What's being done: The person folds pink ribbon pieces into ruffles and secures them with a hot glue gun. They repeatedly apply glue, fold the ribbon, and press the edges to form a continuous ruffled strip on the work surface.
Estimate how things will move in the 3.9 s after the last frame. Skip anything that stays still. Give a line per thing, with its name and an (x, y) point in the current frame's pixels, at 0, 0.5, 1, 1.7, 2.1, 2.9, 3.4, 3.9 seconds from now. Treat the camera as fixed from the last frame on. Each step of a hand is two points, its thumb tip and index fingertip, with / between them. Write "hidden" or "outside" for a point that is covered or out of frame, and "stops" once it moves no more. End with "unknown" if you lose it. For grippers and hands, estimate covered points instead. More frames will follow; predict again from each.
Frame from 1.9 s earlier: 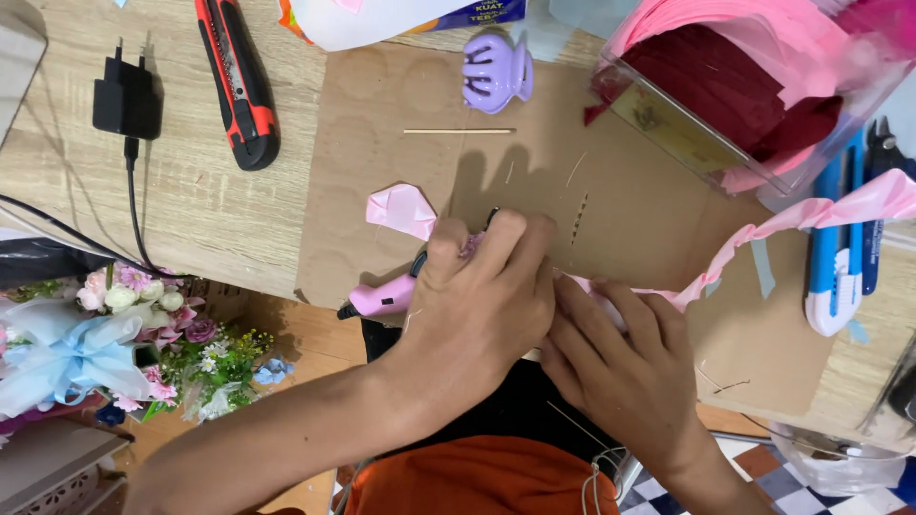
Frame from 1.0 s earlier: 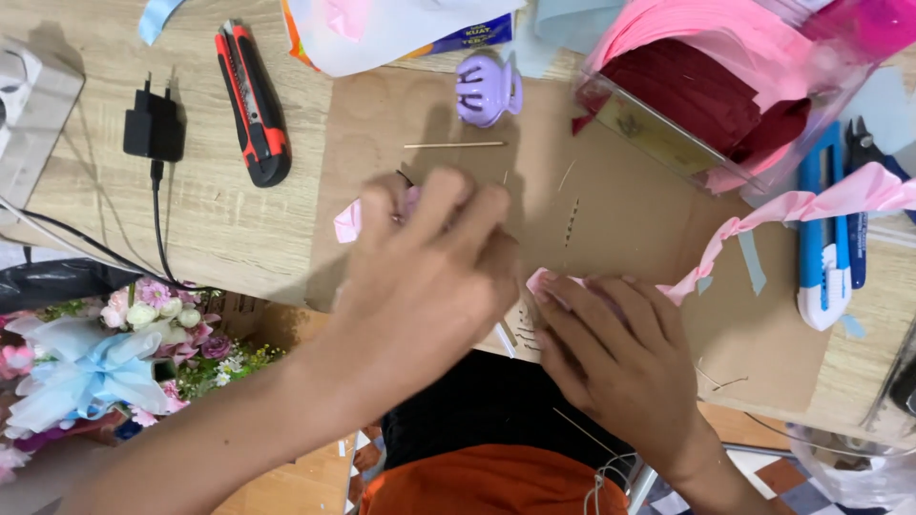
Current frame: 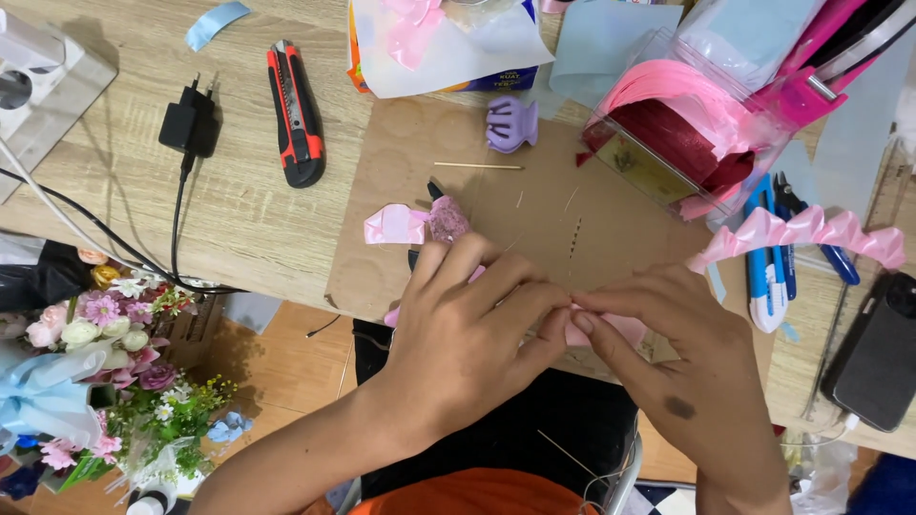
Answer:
long ruffled pink ribbon strip: (723, 245) (706, 246) (719, 243) (720, 255) (715, 259) (703, 267) (710, 268) (711, 262)
left hand: (561, 296)/(555, 311) (572, 310)/(558, 313) (588, 306)/(548, 330) (575, 326)/(559, 337) (573, 337)/(561, 348) (565, 354)/(549, 363) (564, 323)/(540, 366) (543, 286)/(524, 318)
right hand: (586, 321)/(577, 303) (579, 325)/(586, 333) (588, 326)/(594, 332) (584, 346)/(596, 354) (580, 361)/(589, 371) (569, 377)/(603, 391) (587, 370)/(619, 380) (606, 379)/(647, 392)

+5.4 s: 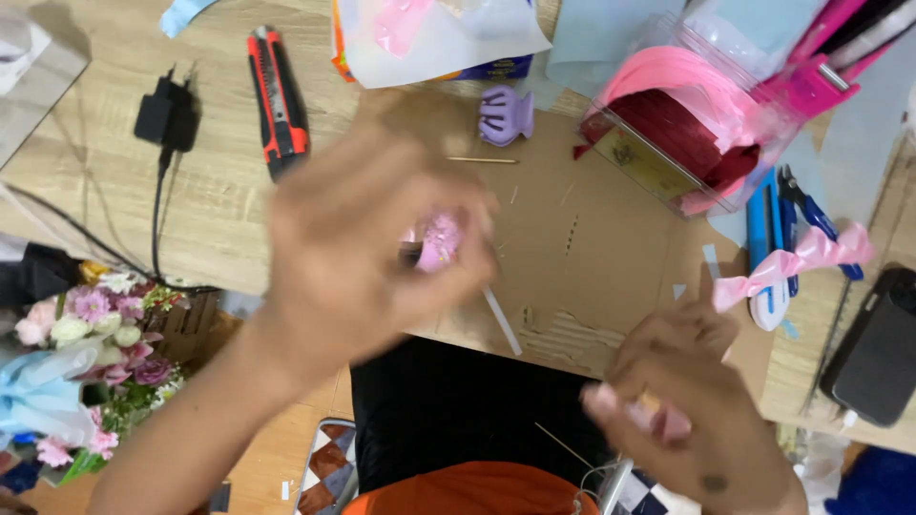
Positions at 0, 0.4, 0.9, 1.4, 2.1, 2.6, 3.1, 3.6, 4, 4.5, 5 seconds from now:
long ruffled pink ribbon strip: (741, 288) (768, 299) (800, 324) (771, 316) (777, 315) (814, 343) (806, 354) (812, 345) (840, 326) (780, 362) (762, 412)
left hand: (482, 190)/(463, 225) (593, 316)/(576, 344) (589, 311)/(573, 343) (573, 295)/(571, 306) (609, 323)/(567, 351) (582, 277)/(552, 275) (596, 307)/(569, 331) (438, 193)/(448, 208) (557, 268)/(550, 278) (572, 306)/(586, 325) (705, 348)/(725, 376)
right hand: (581, 402)/(621, 432) (622, 323)/(636, 378) (607, 332)/(605, 359) (617, 335)/(616, 367) (610, 334)/(623, 367) (633, 324)/(626, 351) (611, 321)/(613, 341) (643, 359)/(646, 374) (680, 315)/(673, 302) (606, 322)/(620, 273) (691, 485)/(646, 372)

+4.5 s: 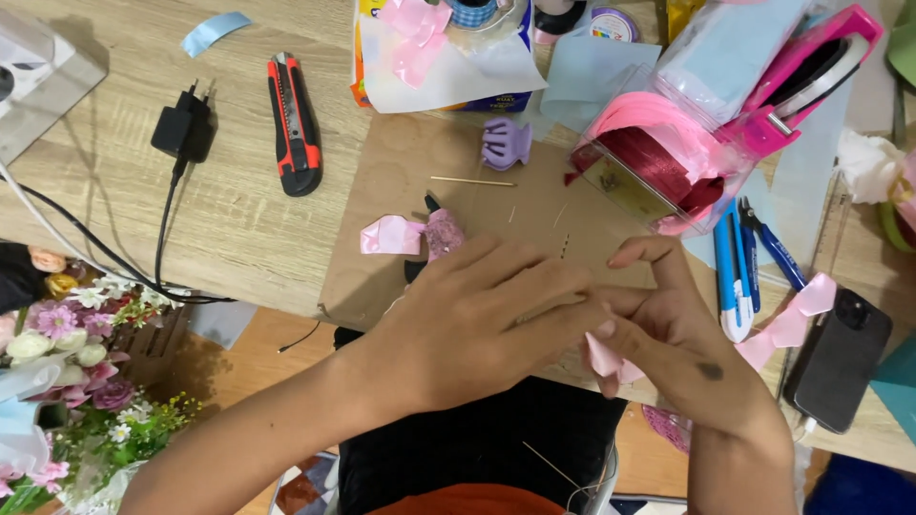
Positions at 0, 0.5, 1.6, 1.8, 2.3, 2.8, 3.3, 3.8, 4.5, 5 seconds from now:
long ruffled pink ribbon strip: (756, 346) (736, 392) (714, 243) (676, 269) (686, 264) (721, 269) (726, 255) (715, 260) stops
small folded pink ribbon piece: (389, 236) (389, 236) (389, 236) (388, 234) (365, 224) (538, 218) (531, 222) (524, 233) (517, 241) (517, 241)
left hand: (580, 302)/(592, 319) (704, 315)/(719, 340) (382, 211)/(374, 203) (356, 238)/(342, 237) (364, 237)/(359, 210) (539, 219)/(517, 216) (519, 244)/(537, 231) (508, 252)/(512, 259) (465, 214)/(472, 212) (453, 301)/(415, 246)
right hand: (604, 323)/(615, 278) (683, 471)/(637, 374) (561, 299)/(554, 276) (532, 289)/(526, 262) (552, 282)/(555, 260) (588, 281)/(595, 254) (573, 258)/(577, 250) (570, 255)/(571, 260) (569, 261)/(550, 249) (564, 261)/(574, 264)

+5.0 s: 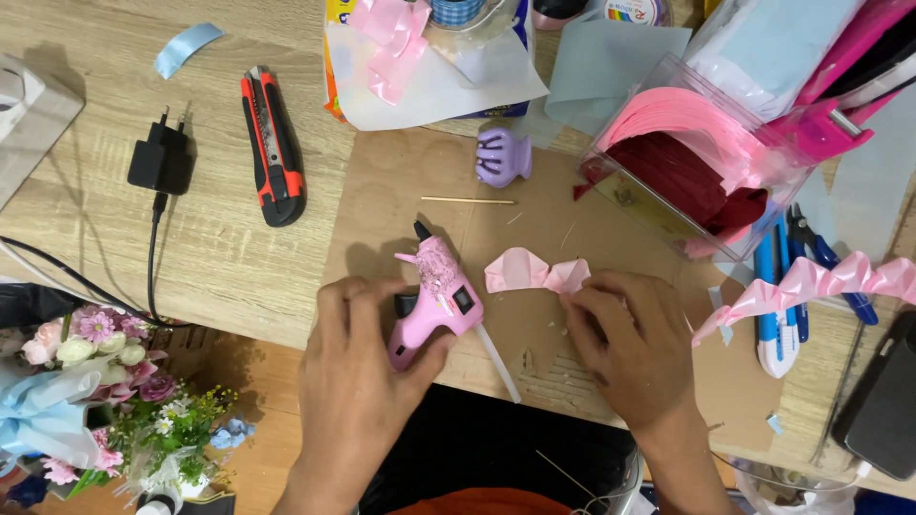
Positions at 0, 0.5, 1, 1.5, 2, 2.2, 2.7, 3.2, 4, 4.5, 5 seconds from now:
pink hot glue gun: (438, 299) (443, 324) (493, 304) (495, 306) (464, 328) (391, 267) (377, 272) stops
long ruffled pink ribbon strip: (747, 303) (748, 306) (752, 302) (752, 303) (752, 307) (759, 308) (740, 325) stops
small folded pink ribbon piece: (515, 270) (515, 270) (515, 270) (515, 270) (515, 270) (515, 270) (523, 273) (497, 286) (530, 297) (537, 295) (525, 285)
left hand: (446, 340)/(401, 284) (449, 352)/(438, 305) (504, 323)/(470, 317) (504, 327)/(463, 321) (471, 348)/(438, 329) (394, 302)/(374, 258) (511, 278)/(505, 252) (487, 281)/(495, 259) (532, 277)/(528, 290) (521, 276)/(524, 279) (549, 296)/(556, 293)
right hand: (570, 292)/(579, 299) (574, 297)/(570, 289) (578, 302)/(564, 286) (580, 302)/(568, 288) (578, 301)/(569, 289) (584, 307)/(593, 303) (649, 430)/(628, 427) (587, 359)/(566, 341) (578, 308)/(573, 301) (573, 312)/(565, 305) (576, 314)/(566, 307)

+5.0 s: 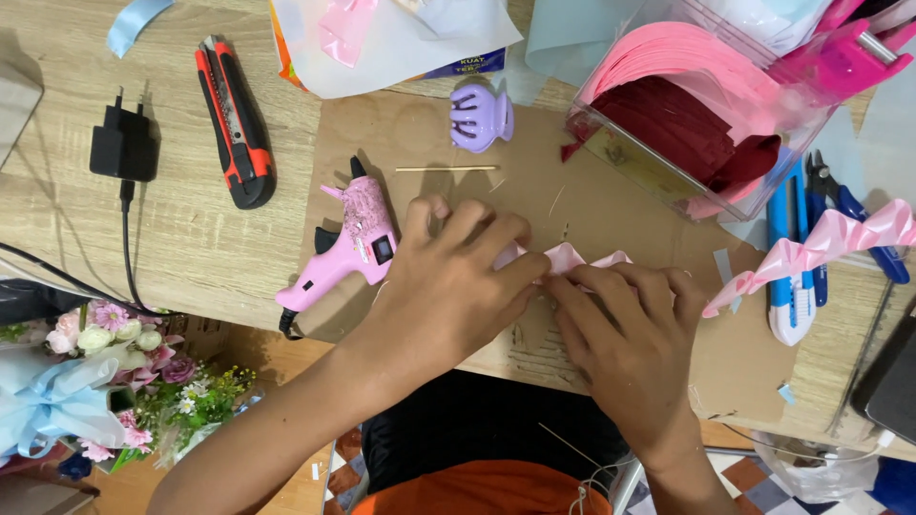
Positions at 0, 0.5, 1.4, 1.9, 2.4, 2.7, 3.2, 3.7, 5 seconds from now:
pink hot glue gun: (355, 246) (355, 246) (355, 246) (355, 246) (355, 246) (355, 246) (355, 246) (355, 246) (332, 205)
long ruffled pink ribbon strip: (736, 286) (730, 291) (735, 300) (725, 294) (634, 283) (585, 250) (504, 244) outside (242, 71)
small folded pink ribbon piece: (510, 257) (503, 265) (502, 261) (508, 265) (404, 219) (337, 201) (267, 166) (86, 33) (187, 149)
left hand: (531, 268)/(537, 265) (551, 367)/(529, 293) (557, 340)/(529, 272) (487, 288)/(470, 261) (391, 239)/(382, 217) (303, 216)/(294, 195) (201, 178)/(206, 172) outside (316, 241)/(302, 205)
right hand: (563, 285)/(552, 278) (564, 286)/(549, 282) (562, 297)/(551, 283) (656, 315)/(641, 324) outside (866, 266)/(888, 224) (688, 327)/(697, 315) outside outside

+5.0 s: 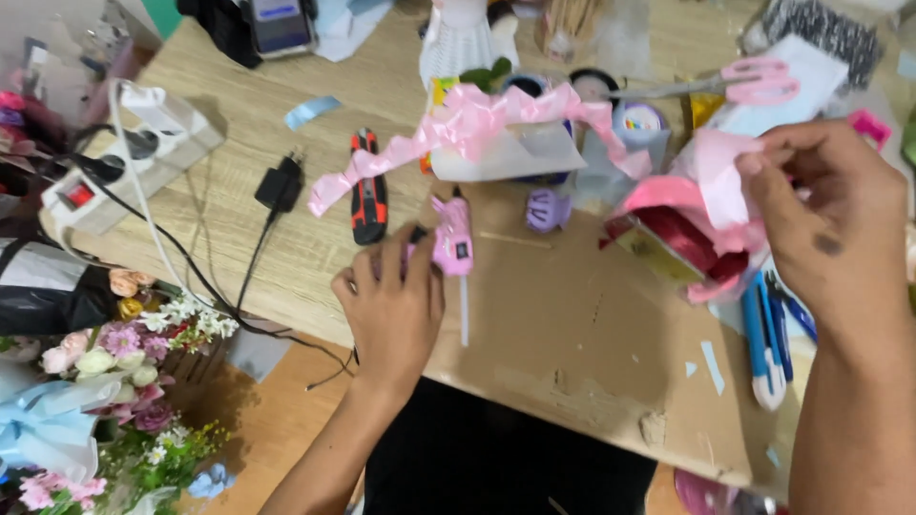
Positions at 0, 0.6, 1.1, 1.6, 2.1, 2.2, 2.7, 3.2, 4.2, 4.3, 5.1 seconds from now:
pink hot glue gun: (442, 242) (446, 239) (446, 239) (446, 239) (485, 333) (480, 326) (477, 313) (477, 319) (472, 325) (476, 332) (457, 335)
flat rectangular pink ribbon piece: (724, 175) (572, 329) (558, 318) (549, 312) (537, 308) stops
left hand: (427, 265)/(431, 235) (566, 372)/(569, 329) (567, 364)/(552, 323) (428, 289)/(431, 226) (482, 348)/(472, 330) (475, 342)/(469, 321) (480, 330)/(455, 324) (480, 335)/(460, 327) (467, 341)/(447, 332) (473, 348)/(449, 335) (436, 351)/(426, 326)
right hand: (748, 154)/(759, 154) (592, 331)/(593, 328) (585, 351)/(580, 335) (594, 336)/(579, 326) (551, 304)/(555, 294) (545, 314)/(542, 285) (536, 332)/(524, 284) (526, 347)/(522, 283) stops

